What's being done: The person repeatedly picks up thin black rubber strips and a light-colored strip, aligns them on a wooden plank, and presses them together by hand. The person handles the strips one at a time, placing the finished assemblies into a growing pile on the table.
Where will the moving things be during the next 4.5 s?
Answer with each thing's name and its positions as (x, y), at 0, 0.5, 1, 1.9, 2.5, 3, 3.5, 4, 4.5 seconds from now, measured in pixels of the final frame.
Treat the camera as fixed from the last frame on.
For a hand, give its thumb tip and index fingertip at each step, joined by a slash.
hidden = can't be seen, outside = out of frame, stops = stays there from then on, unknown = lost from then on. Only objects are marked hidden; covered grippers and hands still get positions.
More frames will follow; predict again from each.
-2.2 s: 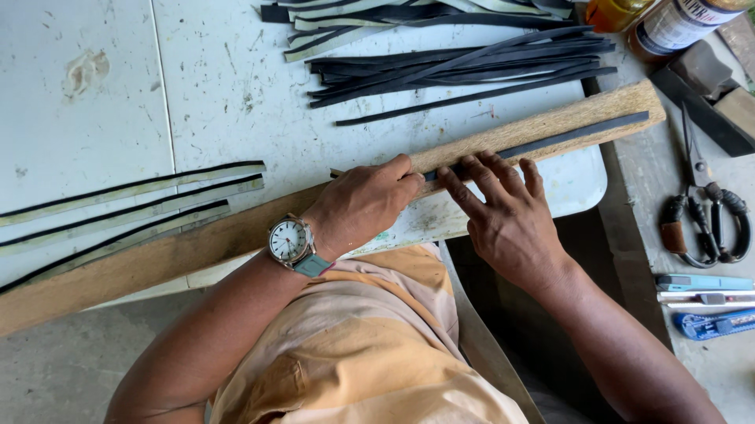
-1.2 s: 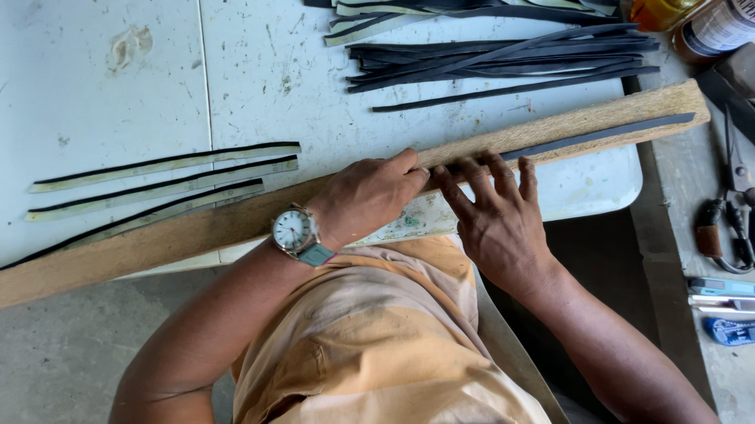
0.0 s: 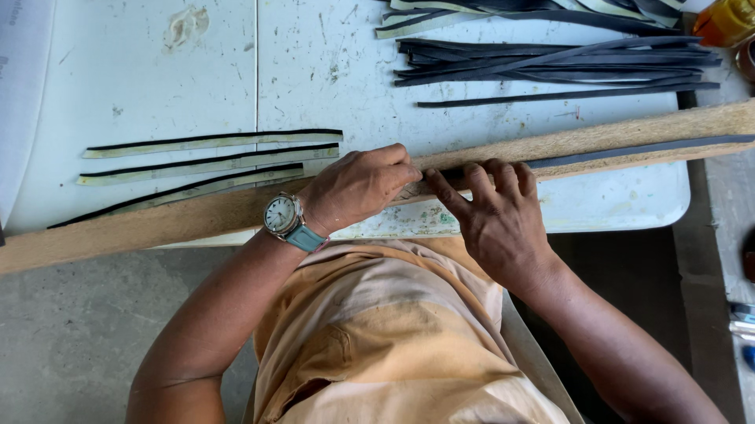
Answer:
thin black rubber strip: (583, 157) (564, 158) (544, 162) (526, 162) (531, 54) hidden hidden hidden hidden
black rubber strip with pale inner side: (212, 140) (212, 140) (212, 140) (212, 140) (212, 140) (212, 140) (189, 143) (217, 51) (341, 98)
left hand: (409, 184)/(416, 178) (416, 220)/(408, 167) (371, 216)/(396, 177) (386, 197)/(384, 178) (365, 98)/(375, 77) (240, 123)/(247, 118) (282, 119)/(289, 123) (245, 41)/(240, 43) (223, 77)/(197, 42)
right hand: (464, 206)/(431, 171) (439, 221)/(418, 173) (487, 216)/(482, 165) (712, 143)/(717, 117) (715, 28)/outside (372, 118)/(343, 124) (371, 108)/(339, 79) (318, 92)/(314, 21) (482, 116)/(460, 99)

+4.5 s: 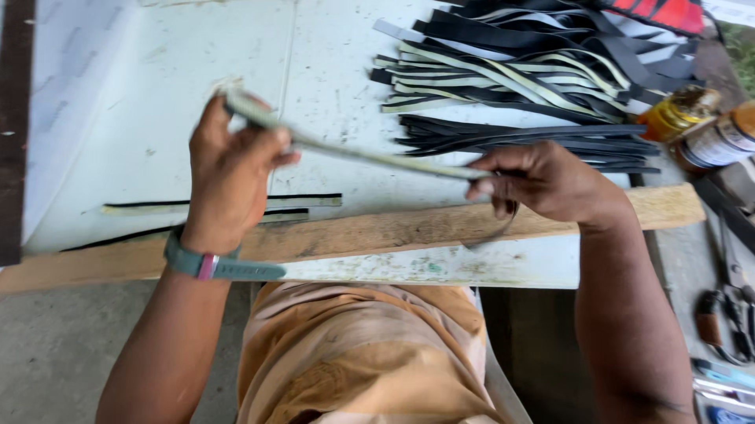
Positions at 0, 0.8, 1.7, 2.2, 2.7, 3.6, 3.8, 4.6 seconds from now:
black rubber strip with pale inner side: (377, 159) (443, 232) (431, 242) (431, 239) (431, 233) (406, 237) (406, 235) (377, 235)
left hand: (281, 135)/(268, 108) (307, 203)/(294, 188) (572, 220)/(575, 205) (572, 222)/(581, 212) (566, 220)/(577, 218) (545, 220)/(559, 215) (536, 222)/(547, 218) (504, 225)/(517, 218)
right hand: (482, 183)/(463, 169) (580, 227)/(580, 196) (615, 221)/(606, 208) (602, 221)/(594, 210) (607, 222)/(603, 211) (617, 256)/(597, 205) (610, 254)/(588, 206) (577, 258)/(554, 211)

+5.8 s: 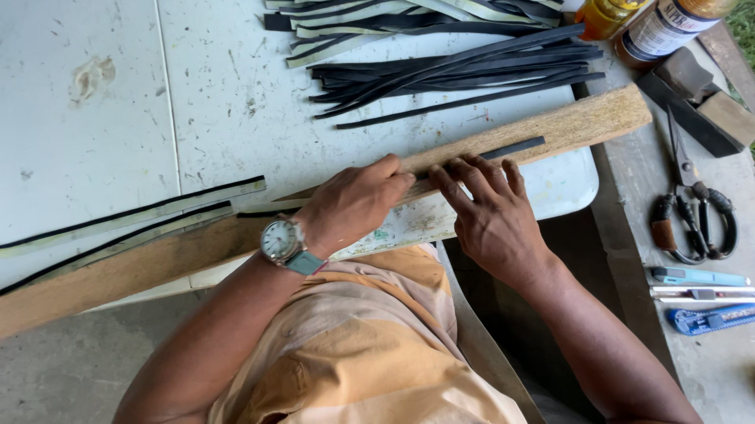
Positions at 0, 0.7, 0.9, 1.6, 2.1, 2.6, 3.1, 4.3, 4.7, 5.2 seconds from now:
black rubber strip with pale inner side: (418, 179) (395, 183) (399, 182) (395, 180) (402, 179) (469, 153) (471, 158) (482, 156) stops
left hand: (399, 191)/(406, 185) (371, 197)/(377, 192) (358, 202)/(366, 198) (349, 203)/(353, 201) (342, 208)/(356, 193) (430, 168)/(439, 162) (409, 187)/(420, 178) (373, 197)/(385, 191) (365, 197)/(373, 198) (352, 201)/(359, 198)
right hand: (464, 212)/(439, 163) (439, 215)/(410, 170) (435, 221)/(410, 173) (416, 223)/(375, 182) (540, 154)/(533, 137) (580, 131)/(584, 93) (478, 205)/(454, 161) (445, 214)/(419, 171) (435, 212)/(403, 177) (422, 216)/(388, 180)

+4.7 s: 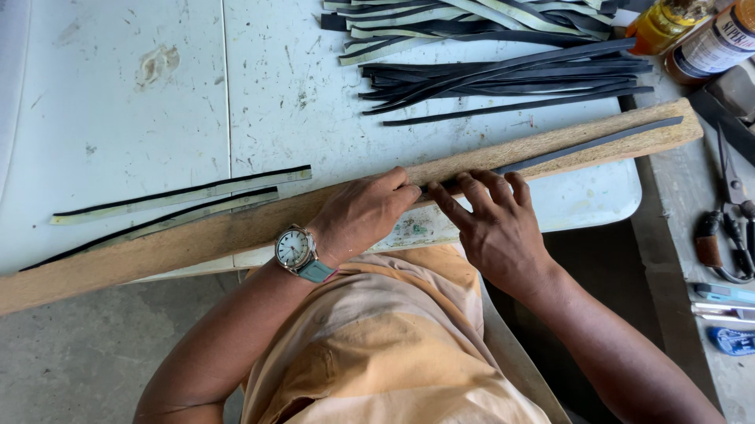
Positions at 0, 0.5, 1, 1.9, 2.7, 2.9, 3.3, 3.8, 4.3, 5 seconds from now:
black rubber strip with pale inner side: (521, 165) (526, 167) (531, 167) (518, 167) (514, 161) (529, 139) (550, 145) (525, 156) (518, 164) (486, 160)
left hand: (397, 201)/(405, 202) (384, 204)/(392, 201) (357, 199)/(384, 200) (357, 233)/(378, 190) (390, 206)/(386, 197) (574, 197)/(575, 138) (564, 172)/(573, 134) (444, 216)/(461, 168) (380, 217)/(400, 196) (333, 185)/(337, 173)
right hand: (466, 221)/(438, 184) (453, 224)/(422, 186) (441, 227)/(412, 192) (453, 222)/(451, 175) (656, 151)/(675, 106) (649, 149)/(666, 106) (658, 151)/(680, 106) (656, 146)/(679, 103) (658, 150)/(680, 107) (664, 137)/(662, 125)

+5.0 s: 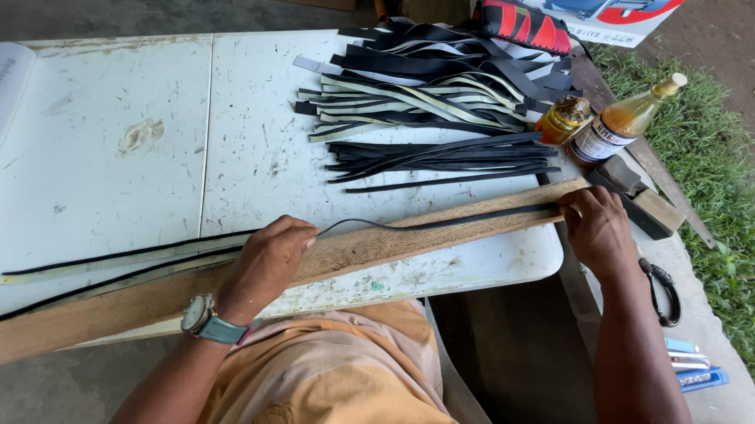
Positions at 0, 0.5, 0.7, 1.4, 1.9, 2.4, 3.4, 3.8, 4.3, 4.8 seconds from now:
black rubber strip with pale inner side: (439, 224) (437, 192) (436, 158) hidden hidden hidden hidden hidden hidden hidden
black rubber strip with pale inner side: (136, 253) (136, 253) (136, 253) (136, 253) (152, 244) (238, 156) (363, 243) (348, 242) stops
left hand: (311, 243)/(315, 232) (307, 202)/(304, 199) (322, 183)/(326, 168) (278, 316)/(257, 316) (252, 215)/(256, 215) (265, 155)/(239, 142) (217, 248)/(209, 240) (459, 226)/(462, 213) (449, 223)/(456, 223) (449, 227)/(453, 227)
right hand: (566, 208)/(563, 200) (565, 194)/(567, 189) (550, 160)/(556, 140) (322, 212)/(294, 211) (315, 209)/(282, 223) (258, 220)/(263, 111) (478, 214)/(477, 207) (483, 215)/(476, 201) (486, 222)/(480, 213) (492, 227)/(484, 216)

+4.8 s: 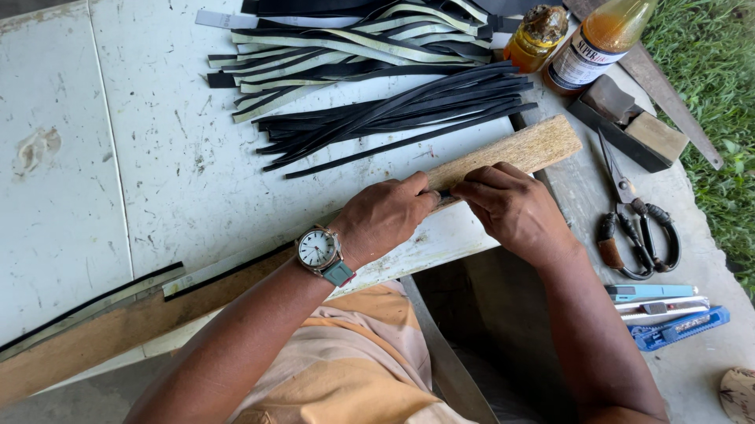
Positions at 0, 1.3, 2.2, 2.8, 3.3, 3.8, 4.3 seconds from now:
black rubber strip with pale inner side: (293, 246) (230, 272) (331, 231) (319, 239) (326, 231) (331, 242) (424, 193)
left hand: (417, 208)/(423, 207) (361, 222)/(364, 221) (315, 241)/(328, 235) (301, 254)/(313, 244) (296, 253)/(293, 256) (285, 273)/(296, 256) (395, 204)/(400, 204)
right hand: (469, 203)/(457, 190) (436, 237)/(404, 196) (398, 252)/(366, 211) (377, 260)/(350, 220) (356, 255)/(318, 226) (470, 217)/(457, 196) (490, 211)/(469, 171)

